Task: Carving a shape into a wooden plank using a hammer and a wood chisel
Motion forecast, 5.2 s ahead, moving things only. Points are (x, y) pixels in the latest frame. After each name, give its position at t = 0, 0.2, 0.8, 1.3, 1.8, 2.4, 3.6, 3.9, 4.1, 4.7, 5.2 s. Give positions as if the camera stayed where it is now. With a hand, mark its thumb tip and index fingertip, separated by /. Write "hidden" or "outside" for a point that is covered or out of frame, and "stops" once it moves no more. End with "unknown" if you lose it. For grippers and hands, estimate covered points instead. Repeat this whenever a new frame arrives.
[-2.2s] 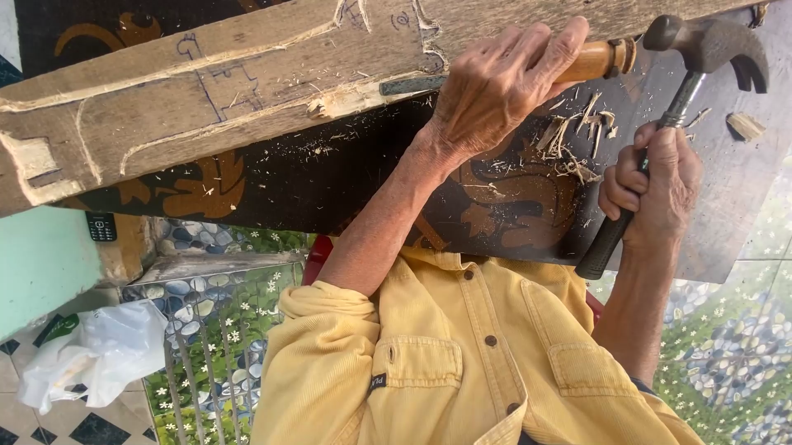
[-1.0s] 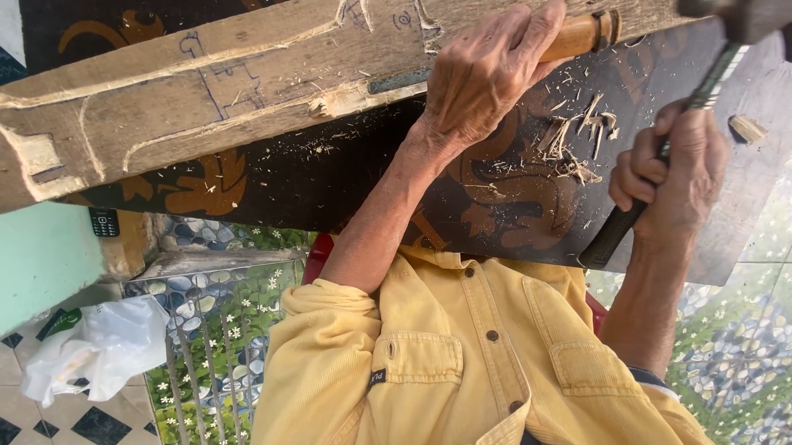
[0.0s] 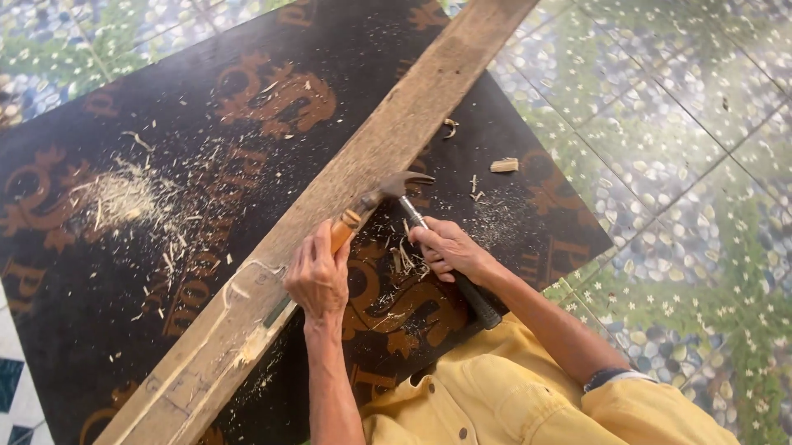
claw hammer with black grip: (415, 219) (414, 220) (403, 229) (405, 225) (406, 224) (376, 233) (363, 222) (364, 221) (386, 210) (374, 225) (369, 230)
wood chisel with orange wooden handle: (317, 262) (321, 265) (355, 281) (312, 282) (309, 271) (302, 270) (314, 275) (308, 269) (304, 270) (302, 271) (297, 273)
left hand: (350, 234)/(327, 220) (356, 238)/(334, 223) (383, 256)/(364, 246) (347, 258)/(314, 247) (337, 245)/(304, 238) (332, 245)/(300, 241) (331, 247)/(303, 249) (334, 242)/(298, 240) (323, 241)/(297, 240) (328, 243)/(293, 241) (323, 243)/(289, 239)
right hand: (412, 233)/(417, 242) (410, 232)/(413, 243) (399, 235)/(406, 248) (402, 233)/(405, 242) (403, 233)/(405, 243) (377, 247)/(387, 258) (361, 233)/(370, 242) (365, 233)/(372, 242) (385, 224)/(382, 232) (376, 241)/(384, 251) (365, 244)/(376, 252)

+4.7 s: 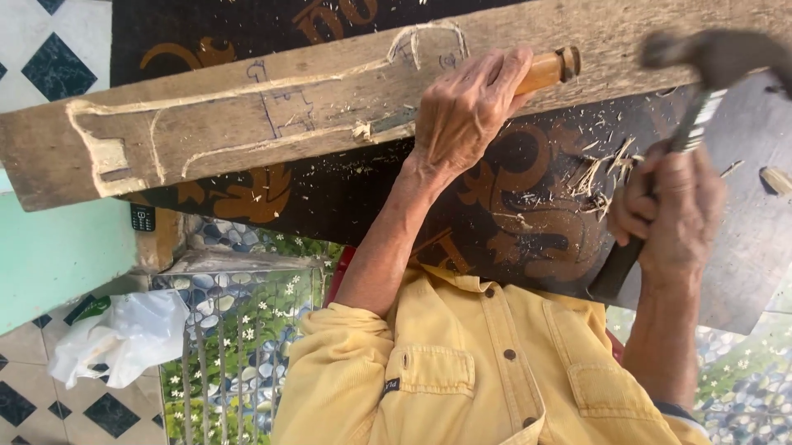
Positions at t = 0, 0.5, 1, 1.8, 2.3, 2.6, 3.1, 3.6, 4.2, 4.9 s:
claw hammer with black grip: (688, 136) (651, 131) (645, 132) (664, 124) (620, 135) (621, 123) (613, 129) stops
wood chisel with orange wooden handle: (483, 93) (477, 90) (474, 91) (473, 89) (471, 89) (532, 150) (318, 135) (315, 141) (351, 208) (509, 150)
left hand: (532, 87)/(521, 51) (531, 82)/(520, 43) (526, 86)/(514, 43) (525, 79)/(513, 45) (520, 82)/(510, 46) (584, 140)/(592, 121) (384, 124)/(337, 114) (354, 120)/(329, 127) (394, 198)/(383, 172) (566, 146)/(569, 130)
right hand: (673, 159)/(646, 172) (631, 142)/(614, 159) (636, 153)/(609, 170) (654, 141)/(625, 152) (610, 147)/(596, 171) (601, 145)/(619, 159) (598, 136)/(586, 150) (598, 135)/(584, 149) (597, 134)/(584, 147) (601, 137)/(595, 150)

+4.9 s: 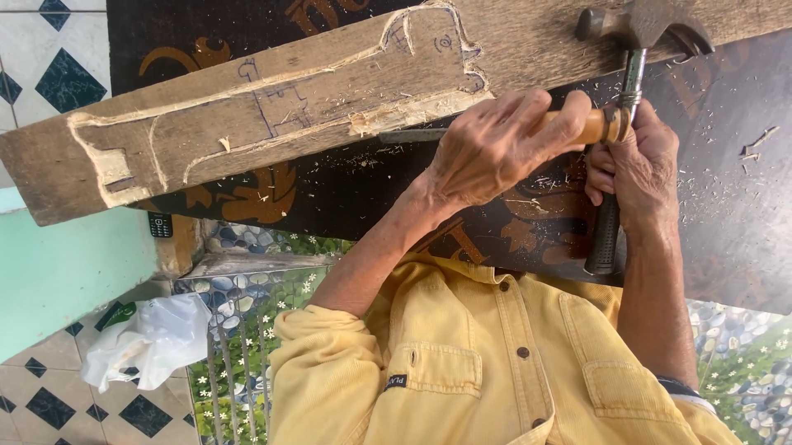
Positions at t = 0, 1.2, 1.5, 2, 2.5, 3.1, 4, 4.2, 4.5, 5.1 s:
claw hammer with black grip: (630, 101) (679, 108) (653, 123) (699, 115) (648, 131) (639, 131) (687, 120) (656, 126) (702, 122) (627, 134)
wood chisel with orange wooden handle: (514, 130) (495, 94) (489, 93) (484, 91) (483, 90) (482, 88) (473, 89) (471, 88) (468, 84) (471, 97)
left hand: (575, 120)/(578, 103) (563, 90)/(544, 53) (556, 87)/(533, 53) (549, 89)/(528, 47) (551, 83)/(528, 44) (546, 78)/(526, 42) (540, 75)/(511, 44) (531, 74)/(512, 44) (522, 72)/(509, 36) (531, 92)/(511, 52)
right hand: (614, 107)/(608, 123) (667, 119)/(634, 133) (643, 143)/(615, 156) (690, 136)/(654, 152) (637, 148)/(618, 169) (627, 149)/(611, 168) (678, 136)/(650, 155) (630, 139)/(618, 168) (696, 139)/(656, 158) (619, 146)/(606, 167)

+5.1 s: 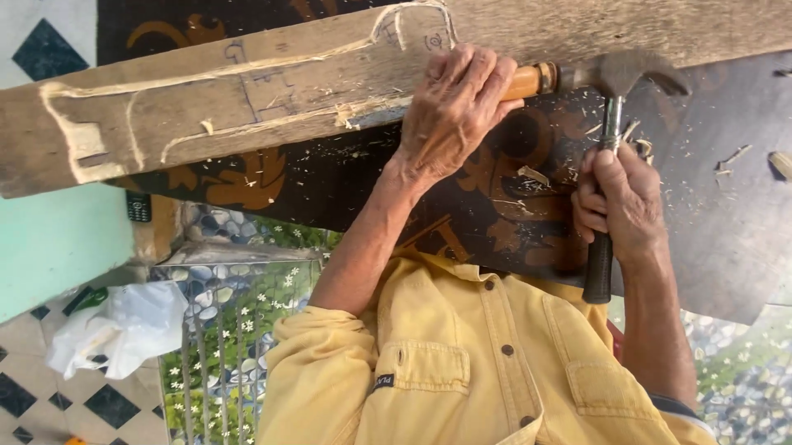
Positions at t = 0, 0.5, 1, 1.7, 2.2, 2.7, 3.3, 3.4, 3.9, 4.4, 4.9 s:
claw hammer with black grip: (609, 141) (627, 132) (630, 130) (590, 135) stops
wood chisel with orange wooden handle: (463, 98) (458, 99) (457, 99) (457, 97) (298, 143) (296, 146) (293, 146) (296, 143) (301, 138) (318, 132) (321, 117)
left hand: (521, 96)/(503, 56) (518, 92)/(499, 60) (517, 93)/(497, 59) (524, 98)/(500, 58) (377, 139)/(316, 106) (325, 118)/(310, 129) (344, 130)/(312, 101) (346, 126)/(318, 99) (324, 109)/(315, 110) (360, 115)/(347, 85) (361, 103)/(346, 93)
right hand: (602, 152)/(588, 172) (618, 143)/(595, 162) (622, 143)/(599, 159) (581, 145)/(566, 160) (572, 143)/(563, 152) (571, 140)/(559, 149) stops

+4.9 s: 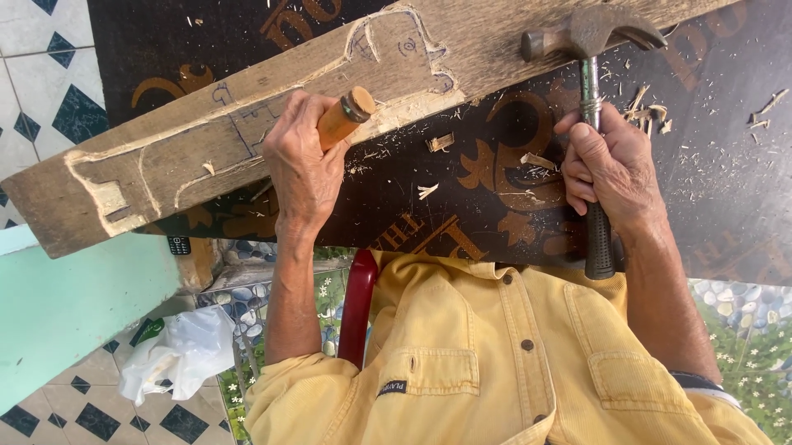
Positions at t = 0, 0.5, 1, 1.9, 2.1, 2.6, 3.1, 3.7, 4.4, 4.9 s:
claw hammer with black grip: (590, 110) (588, 112) (589, 115) (742, 93) (721, 103) (783, 109) outside (783, 121) (758, 114) (658, 109)
wood chisel with orange wooden handle: (317, 140) (406, 126) (507, 81) (497, 67) (492, 70) (478, 87) (497, 88) (477, 91) (479, 79) (470, 75)
left hand: (354, 118)/(336, 112) (475, 117)/(447, 80) (590, 82)/(569, 40) (549, 50)/(541, 23) (542, 47)/(531, 29) (529, 60)/(512, 50) (555, 65)/(529, 58) (546, 82)/(507, 71) (545, 49)/(511, 44) (524, 43)/(500, 33)
right hand: (576, 124)/(561, 132) (573, 125)/(561, 131) (575, 127)/(562, 134) (717, 116)/(679, 117) (681, 141)/(657, 140) (755, 138)/(717, 144) outside/(745, 148) (724, 142)/(692, 158) (717, 143)/(680, 152) (641, 135)/(628, 152)

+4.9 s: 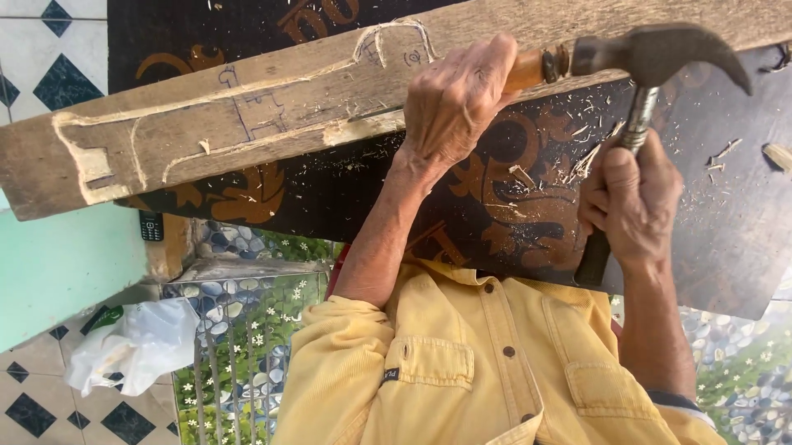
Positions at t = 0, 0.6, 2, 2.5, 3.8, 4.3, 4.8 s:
claw hammer with black grip: (634, 133) (724, 123) (654, 141) (646, 142) (713, 125) (695, 127) (788, 142)
wood chisel with orange wooden handle: (470, 85) (458, 86) (484, 97) (500, 93) (444, 92) (487, 99) (483, 95)
left hand: (522, 64)/(502, 51) (516, 65)/(490, 42) (541, 75)/(525, 59) (566, 81)/(542, 63) (495, 68)/(466, 66) (552, 81)/(522, 78) (549, 79)/(516, 73)
right hand: (617, 154)/(605, 170) (696, 139)/(663, 149) (637, 151)/(623, 171) (635, 151)/(618, 172) (692, 148)/(656, 157) (674, 138)/(649, 156) (758, 164)/(713, 167)

